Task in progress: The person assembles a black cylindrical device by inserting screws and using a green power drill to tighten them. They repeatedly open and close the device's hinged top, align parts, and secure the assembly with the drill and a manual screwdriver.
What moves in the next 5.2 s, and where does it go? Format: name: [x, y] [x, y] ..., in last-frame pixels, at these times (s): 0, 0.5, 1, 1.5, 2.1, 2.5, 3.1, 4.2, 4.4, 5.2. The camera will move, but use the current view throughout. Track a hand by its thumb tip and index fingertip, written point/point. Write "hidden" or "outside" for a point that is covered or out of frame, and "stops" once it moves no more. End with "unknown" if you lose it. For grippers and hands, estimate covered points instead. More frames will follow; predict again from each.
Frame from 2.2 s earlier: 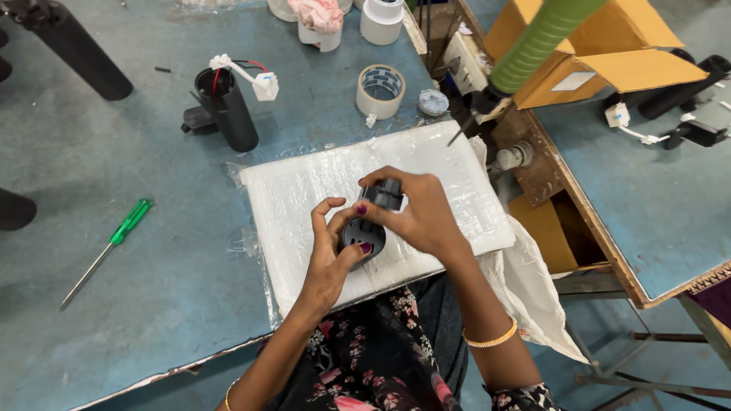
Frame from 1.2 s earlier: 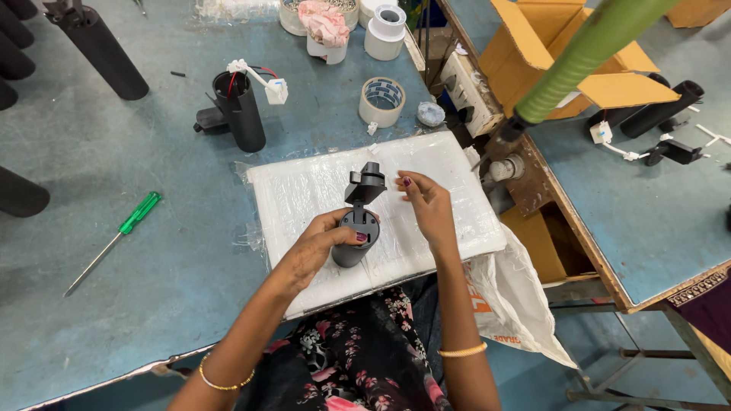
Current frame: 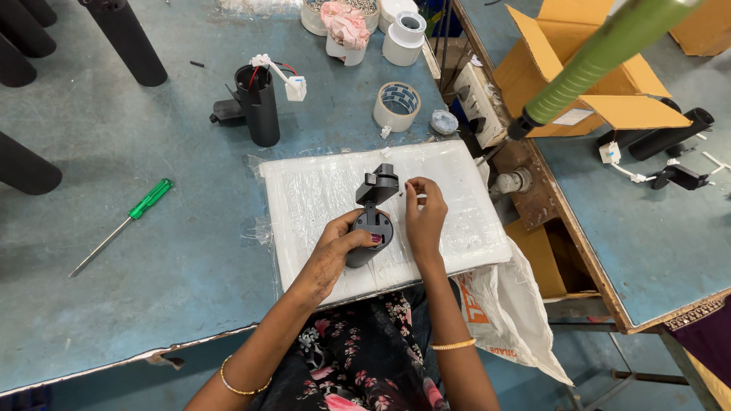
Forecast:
black cylindrical device with hinged top: [370, 231] [371, 231] [372, 231] [371, 232] [371, 231] [370, 231] [374, 228] [380, 227] [379, 227] [362, 215]
left hand: [367, 236]/[376, 215] [372, 239]/[386, 220] [372, 238]/[383, 221] [372, 237]/[382, 222] [372, 238]/[379, 218] [372, 237]/[383, 221] [374, 235]/[386, 220] [382, 228]/[392, 227] [382, 230]/[390, 231] [354, 219]/[355, 223]
right hand: [407, 186]/[408, 183] [408, 221]/[403, 221] [398, 218]/[399, 224] [391, 218]/[400, 215] [398, 216]/[408, 216] [409, 200]/[413, 193] [413, 200]/[411, 194] [389, 253]/[384, 241] [390, 257]/[383, 245] [362, 245]/[356, 233]

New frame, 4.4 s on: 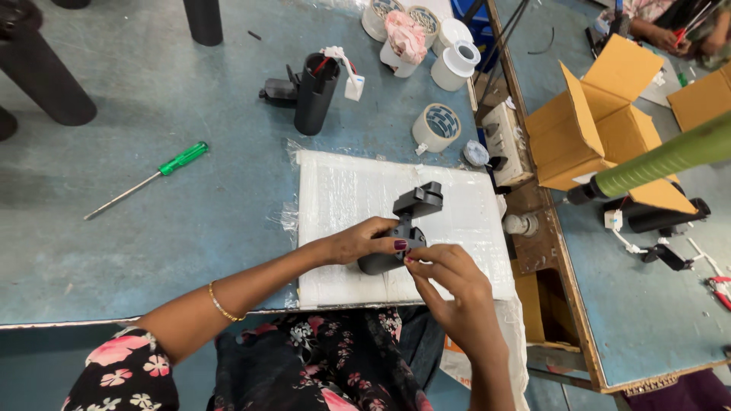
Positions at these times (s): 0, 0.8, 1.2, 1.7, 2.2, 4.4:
black cylindrical device with hinged top: [399, 242] [385, 226] [388, 229] [390, 229] [389, 229] [402, 241]
left hand: [403, 245]/[405, 247] [380, 229]/[375, 232] [383, 235]/[378, 240] [384, 233]/[379, 239] [384, 233]/[378, 238] [390, 246]/[384, 255]
right hand: [414, 276]/[412, 263] [392, 258]/[389, 245] [390, 260]/[392, 248] [397, 264]/[397, 253] [401, 262]/[400, 249] unknown

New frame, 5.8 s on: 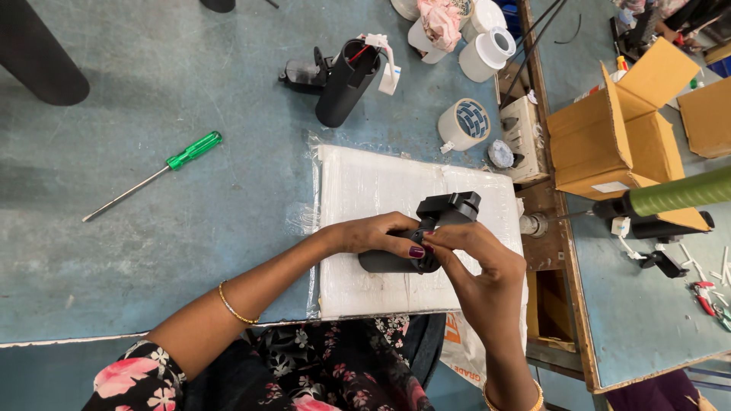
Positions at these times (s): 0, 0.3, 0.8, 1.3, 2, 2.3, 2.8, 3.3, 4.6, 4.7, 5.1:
green power drill: [680, 194] [680, 194] [680, 194] [680, 194] [701, 243] [705, 257] [676, 245] [665, 244] [655, 263] [650, 260] [645, 263]
right hand: [431, 247]/[434, 234] [430, 243]/[430, 228] [432, 249]/[429, 234] [573, 237]/[580, 221] outside outside outside/[722, 264] outside/[710, 259] [715, 281]/[703, 292] [719, 273]/[700, 287] [695, 273]/[690, 279]

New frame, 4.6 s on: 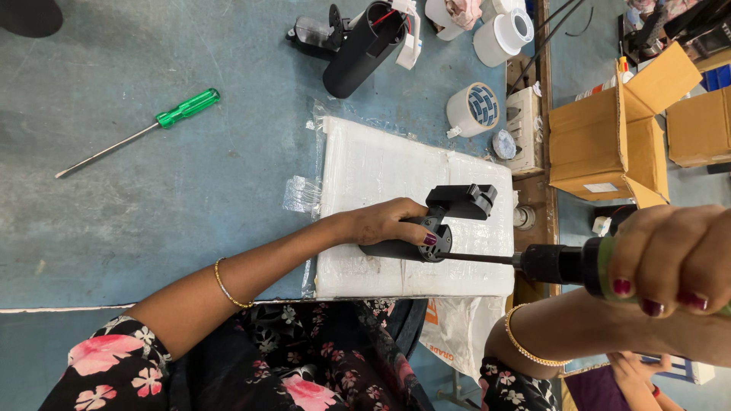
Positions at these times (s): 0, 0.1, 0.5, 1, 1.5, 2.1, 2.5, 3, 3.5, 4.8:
green power drill: [657, 271] [653, 268] [645, 269] [635, 277] [623, 296] [640, 278] [646, 217] [640, 219] [642, 214] [632, 215]
left hand: [427, 238]/[413, 242] [427, 238]/[412, 243] [427, 240]/[414, 244] [430, 240]/[413, 243] [431, 204]/[400, 242] [423, 215]/[434, 206] [419, 220]/[434, 199] [422, 220]/[434, 201] [424, 220]/[437, 201] [417, 223]/[430, 202]
right hand: [719, 294]/[701, 302] [724, 287]/[700, 297] [697, 284]/[688, 289] [713, 290]/[682, 318] [672, 324]/[669, 339] [722, 275]/[690, 305] outside/[700, 236] [724, 243]/[693, 244] outside/[697, 228] outside/[686, 189]

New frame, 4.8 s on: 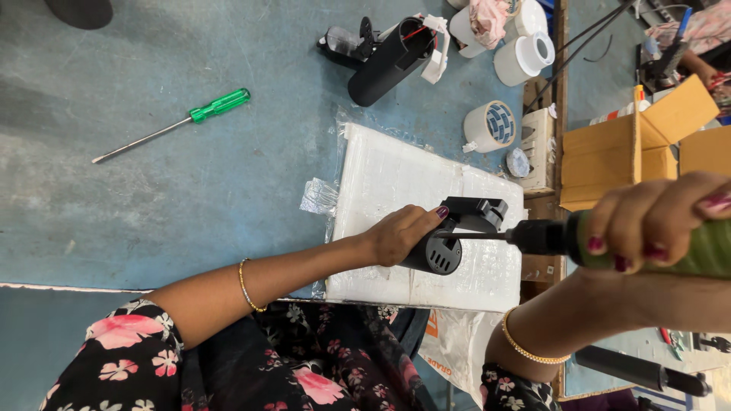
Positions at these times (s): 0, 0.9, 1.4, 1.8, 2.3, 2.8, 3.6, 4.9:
black cylindrical device with hinged top: [436, 248] [434, 249] [434, 251] [433, 254] [407, 237] [389, 229] [401, 232] [386, 228]
green power drill: [645, 242] [667, 270] [659, 274] [646, 293] [713, 246] outside stops
left hand: [427, 234]/[441, 214] [428, 235]/[440, 217] [430, 236]/[441, 220] [425, 240]/[436, 222] [397, 225]/[413, 209] [391, 195]/[394, 232] [389, 188]/[399, 215] [375, 192]/[381, 182]
right hand: outside/[701, 220] outside/[722, 270] [718, 277]/[691, 306] [706, 290]/[679, 329] outside/[674, 237] [505, 236]/[591, 234] [394, 254]/[468, 220] [411, 246]/[410, 237]

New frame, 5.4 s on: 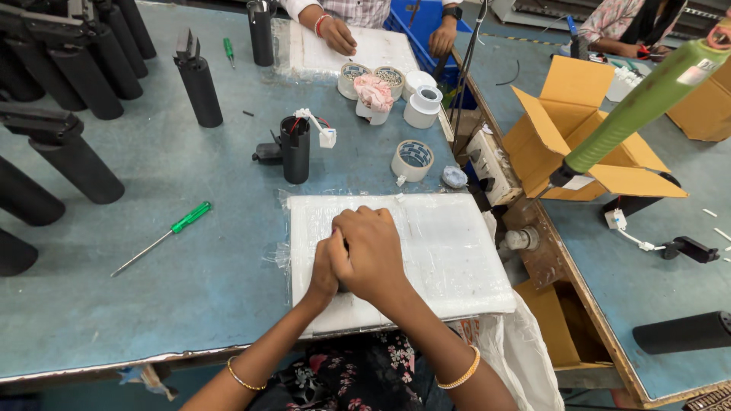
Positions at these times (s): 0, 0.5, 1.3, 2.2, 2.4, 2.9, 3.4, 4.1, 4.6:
black cylindrical device with hinged top: [347, 258] [331, 248] [335, 260] [338, 262] [334, 264] [306, 267] [316, 266] [315, 262] [323, 262]
left hand: [340, 244]/[351, 247] [344, 280]/[349, 246] [318, 294]/[354, 262] [322, 301]/[358, 267] [327, 300]/[353, 262] [329, 298]/[329, 257] [338, 294]/[338, 265] [340, 289]/[334, 270] [351, 287]/[345, 263]
right hand: [335, 237]/[338, 237] [382, 205]/[370, 199] [368, 240]/[365, 246] unknown

